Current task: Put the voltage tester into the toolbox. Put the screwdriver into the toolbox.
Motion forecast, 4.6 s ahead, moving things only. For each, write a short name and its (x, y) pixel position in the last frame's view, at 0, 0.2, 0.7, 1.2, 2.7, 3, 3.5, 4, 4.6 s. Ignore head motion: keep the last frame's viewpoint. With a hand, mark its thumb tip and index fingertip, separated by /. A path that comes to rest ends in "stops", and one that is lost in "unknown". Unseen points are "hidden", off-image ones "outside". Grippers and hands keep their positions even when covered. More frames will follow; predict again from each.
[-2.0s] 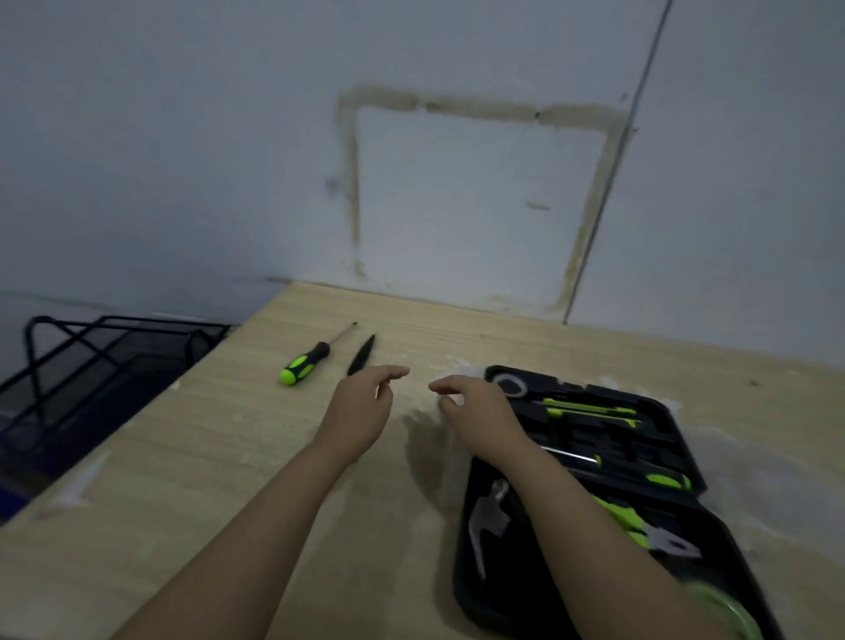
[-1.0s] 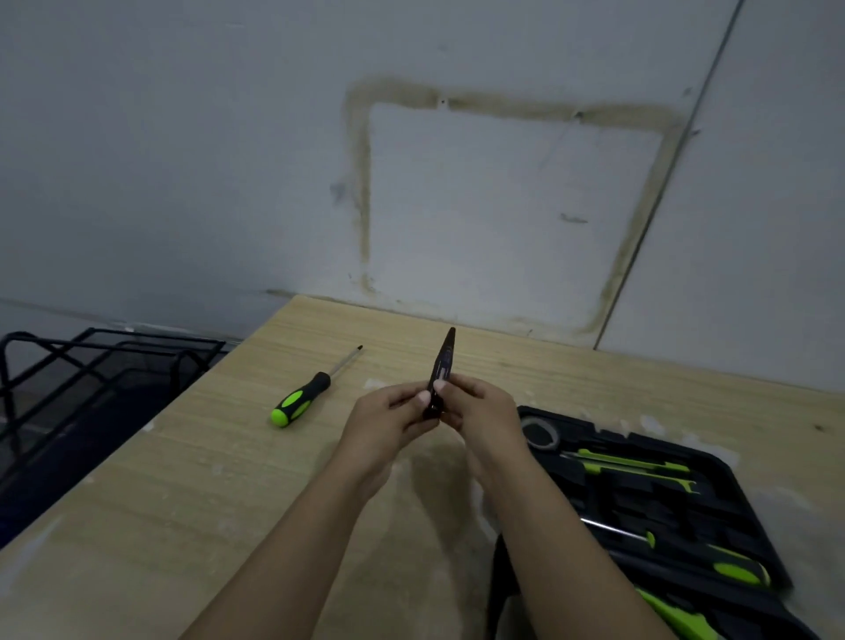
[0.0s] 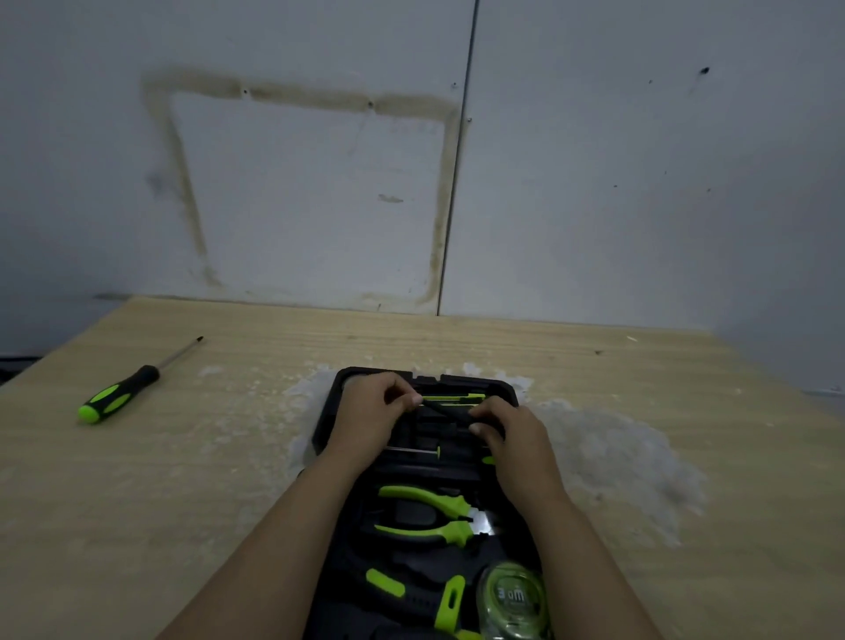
black voltage tester pen: (452, 413) (455, 422) (464, 419) (467, 422) (464, 425) (466, 424) (459, 422) (452, 420) (452, 420)
green and black screwdriver: (136, 383) (136, 383) (136, 383) (136, 383) (136, 383) (136, 383) (136, 383) (135, 381) (204, 378)
left hand: (419, 392)/(416, 398) (423, 409)/(425, 412) (431, 417)/(442, 407) (418, 412)/(438, 405) (400, 407)/(416, 408) (391, 413)/(413, 417) (328, 412)/(358, 392) (118, 412)/(119, 379) (164, 393)/(169, 368)
right hand: (474, 424)/(467, 415) (494, 423)/(479, 415) (498, 428)/(487, 413) (509, 420)/(503, 410) (506, 418)/(522, 398) (507, 419)/(521, 406) (404, 417)/(401, 408) (165, 415)/(167, 402) (218, 390)/(198, 356)

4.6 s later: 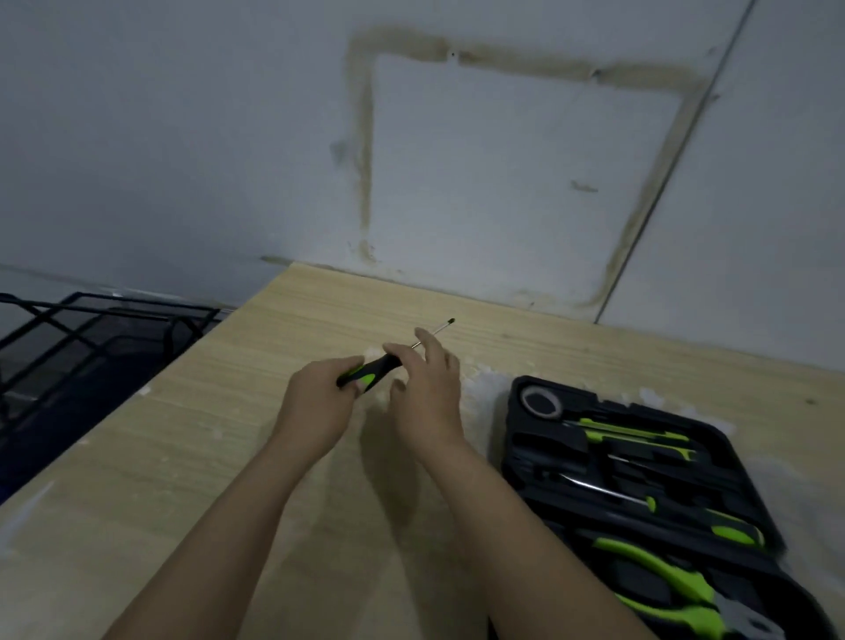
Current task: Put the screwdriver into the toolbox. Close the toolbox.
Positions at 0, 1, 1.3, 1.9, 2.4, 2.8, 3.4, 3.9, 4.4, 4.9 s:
green and black screwdriver: (384, 366) (597, 465) (591, 467) (605, 468) (634, 485) (645, 490) (688, 503) (688, 503) hidden hidden
black toolbox with green latch: (640, 534) (640, 534) (640, 534) (640, 534) (640, 534) (640, 534) (616, 527) (703, 563) outside outside
left hand: (355, 378)/(356, 350) (543, 443)/(560, 434) (536, 442)/(552, 432) (549, 456)/(560, 435) (552, 439)/(558, 424) (543, 438)/(556, 431) (531, 393)/(485, 404) (587, 355)/(546, 363) (622, 626)/(580, 508) outside/(579, 623)
right hand: (405, 383)/(386, 343) (590, 469)/(594, 446) (584, 467)/(585, 448) (590, 459)/(589, 456) (687, 480)/(672, 470) (698, 491)/(675, 501) (706, 453)/(731, 479) outside/(821, 427) outside outside

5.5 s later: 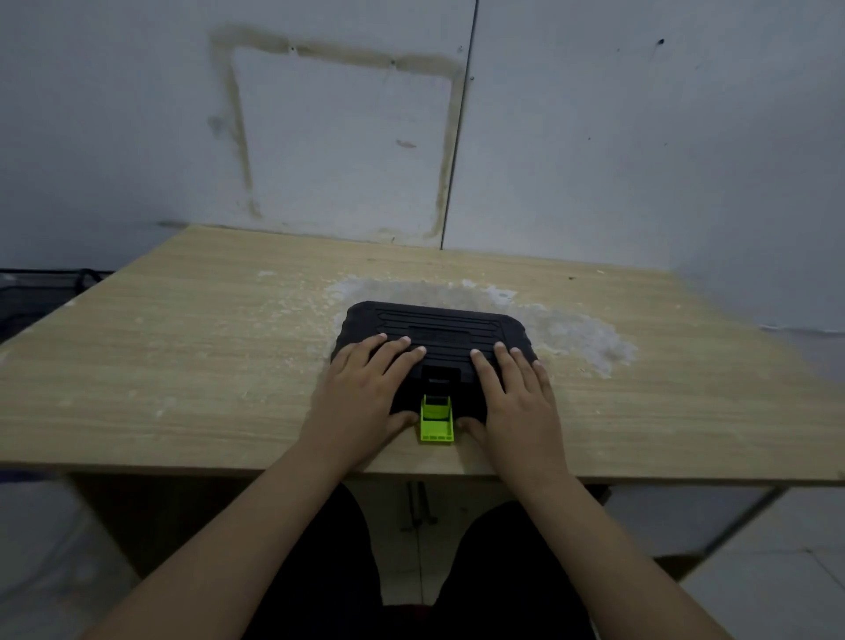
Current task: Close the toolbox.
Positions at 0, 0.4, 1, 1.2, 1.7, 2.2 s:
black toolbox with green latch: (436, 356) (435, 356) (435, 356) (435, 357) (420, 320) (413, 266)
left hand: (417, 422)/(417, 350) (428, 388)/(417, 348) (422, 412)/(416, 350) (418, 417)/(415, 353) (397, 369)/(398, 304) (393, 297)/(389, 249)
right hand: (462, 428)/(479, 358) (449, 398)/(480, 355) (444, 416)/(483, 360) (453, 423)/(483, 364) (450, 366)/(461, 311) (439, 296)/(448, 256)

